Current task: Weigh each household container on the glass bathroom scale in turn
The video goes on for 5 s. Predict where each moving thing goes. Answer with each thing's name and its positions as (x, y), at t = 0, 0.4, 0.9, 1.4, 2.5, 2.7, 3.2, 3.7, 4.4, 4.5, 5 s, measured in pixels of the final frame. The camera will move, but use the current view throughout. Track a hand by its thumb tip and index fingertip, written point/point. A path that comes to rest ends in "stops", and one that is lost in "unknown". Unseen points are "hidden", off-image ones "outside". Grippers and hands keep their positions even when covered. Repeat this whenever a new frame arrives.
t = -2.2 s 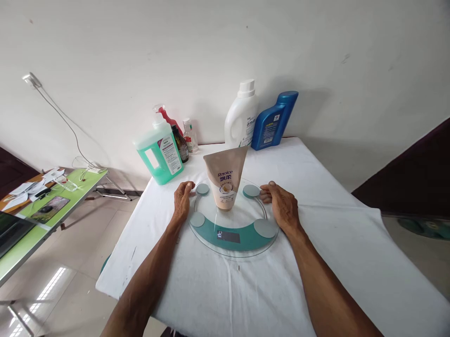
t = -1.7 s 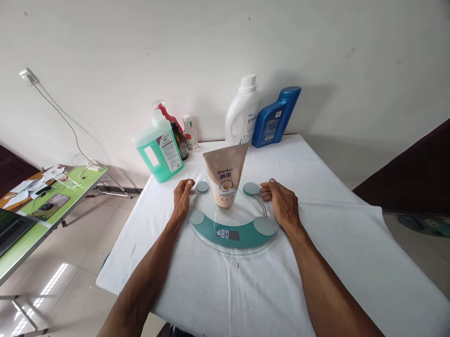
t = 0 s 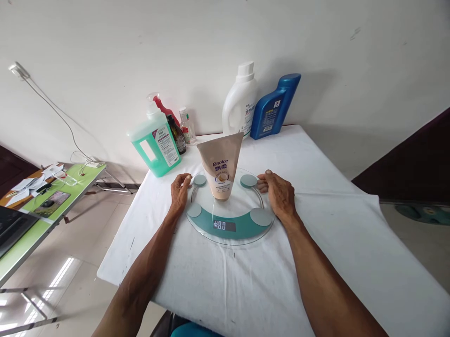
beige conditioner tube: (221, 167) (221, 167) (221, 167) (219, 166) (279, 110) stops
clear jug of green liquid: (155, 144) (155, 144) (155, 144) (155, 144) (155, 144) (155, 144) (155, 144) (155, 144) (153, 150) (151, 151) (183, 155)
left hand: (190, 175)/(192, 178) (191, 175)/(192, 178) (191, 175)/(192, 179) (217, 181)/(203, 161) (300, 113)/(283, 115) (296, 116)/(284, 115) (291, 124)/(274, 119) (150, 147)/(130, 146) (149, 144)/(143, 158) (145, 147)/(138, 160) (167, 148)/(154, 172)
right hand: (266, 166)/(255, 180) (266, 167)/(255, 180) (265, 167)/(256, 181) (267, 166)/(256, 180) (276, 168)/(261, 185) (274, 167)/(265, 186) (270, 169)/(260, 183) (264, 173)/(258, 182) (262, 169)/(257, 181) stops

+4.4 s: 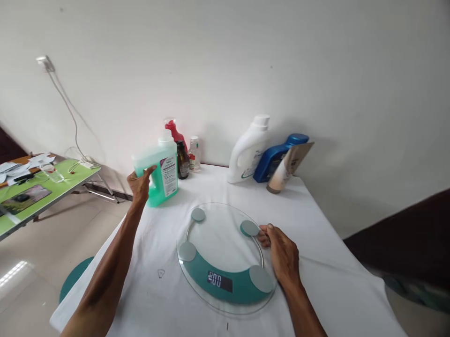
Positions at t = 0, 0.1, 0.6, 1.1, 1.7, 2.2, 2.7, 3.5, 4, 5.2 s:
clear jug of green liquid: (158, 171) (156, 173) (194, 194) (232, 206) stops
left hand: (155, 165)/(146, 177) (152, 168)/(140, 180) (181, 187)/(158, 204) (224, 200)/(197, 214) (171, 187)/(186, 198) (181, 196)/(193, 208) (181, 196)/(193, 208) (184, 195)/(192, 212) stops

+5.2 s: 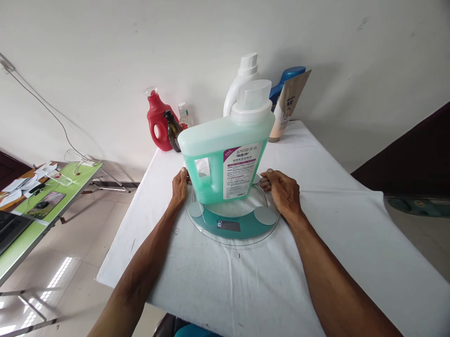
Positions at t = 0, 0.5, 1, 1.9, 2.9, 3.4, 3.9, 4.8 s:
clear jug of green liquid: (225, 154) (225, 154) (225, 154) (226, 158) (275, 109) (264, 115) stops
dark olive pump bottle: (174, 133) (174, 133) (174, 133) (174, 133) (174, 133) (174, 133) (176, 134) (193, 149)
left hand: (185, 165)/(193, 179) (186, 165)/(192, 179) (184, 165)/(190, 179) (199, 139)/(194, 160) (259, 83)/(243, 108) (224, 113)/(212, 118) (184, 134)/(173, 135) (210, 150)/(194, 144)
right hand: (265, 166)/(260, 179) (266, 166)/(260, 179) (266, 166)/(259, 178) (272, 165)/(263, 180) (279, 163)/(274, 183) (269, 167)/(263, 181) (270, 168)/(262, 179) (268, 167)/(259, 179)

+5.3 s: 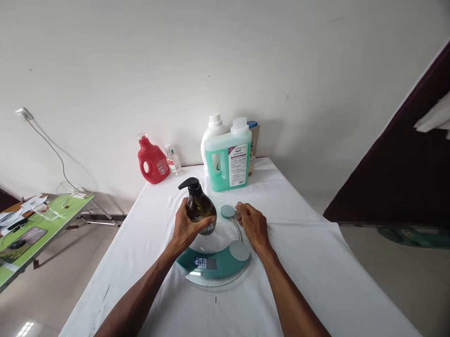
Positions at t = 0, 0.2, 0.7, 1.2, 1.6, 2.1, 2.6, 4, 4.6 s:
left hand: (214, 216)/(198, 208) (215, 217)/(200, 207) (162, 201)/(171, 207) (166, 201)/(176, 206) (167, 201)/(177, 207) (169, 201)/(177, 208) (170, 202)/(177, 209) stops

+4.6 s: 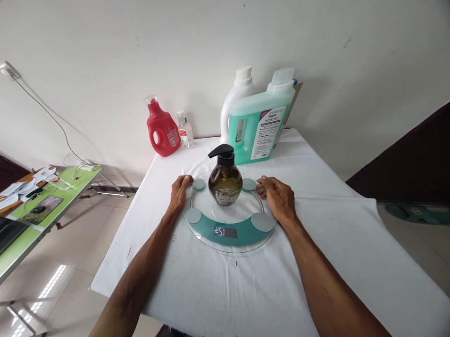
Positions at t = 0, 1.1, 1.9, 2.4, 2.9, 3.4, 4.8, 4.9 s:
dark olive pump bottle: (225, 179) (220, 179) (305, 136) (300, 124) (301, 130) stops
red detergent jug: (162, 128) (162, 128) (162, 128) (162, 128) (162, 128) (162, 128) (156, 153) (181, 160)
left hand: (189, 175)/(192, 181) (237, 190)/(220, 178) (328, 142)/(302, 132) (314, 135)/(289, 122) (299, 157)/(283, 131) (157, 143)/(147, 143) (140, 148)/(131, 173) (164, 152)/(149, 177)
right hand: (261, 174)/(255, 185) (264, 174)/(260, 188) (266, 176)/(268, 188) (261, 181)/(264, 189) (262, 181)/(261, 190) (261, 177)/(258, 186) stops

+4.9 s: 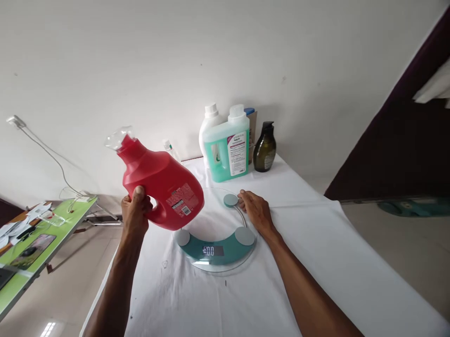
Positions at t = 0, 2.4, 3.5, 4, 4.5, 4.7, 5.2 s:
red detergent jug: (162, 186) (201, 194) stops
left hand: (141, 183)/(135, 205) (177, 193)/(175, 206) stops

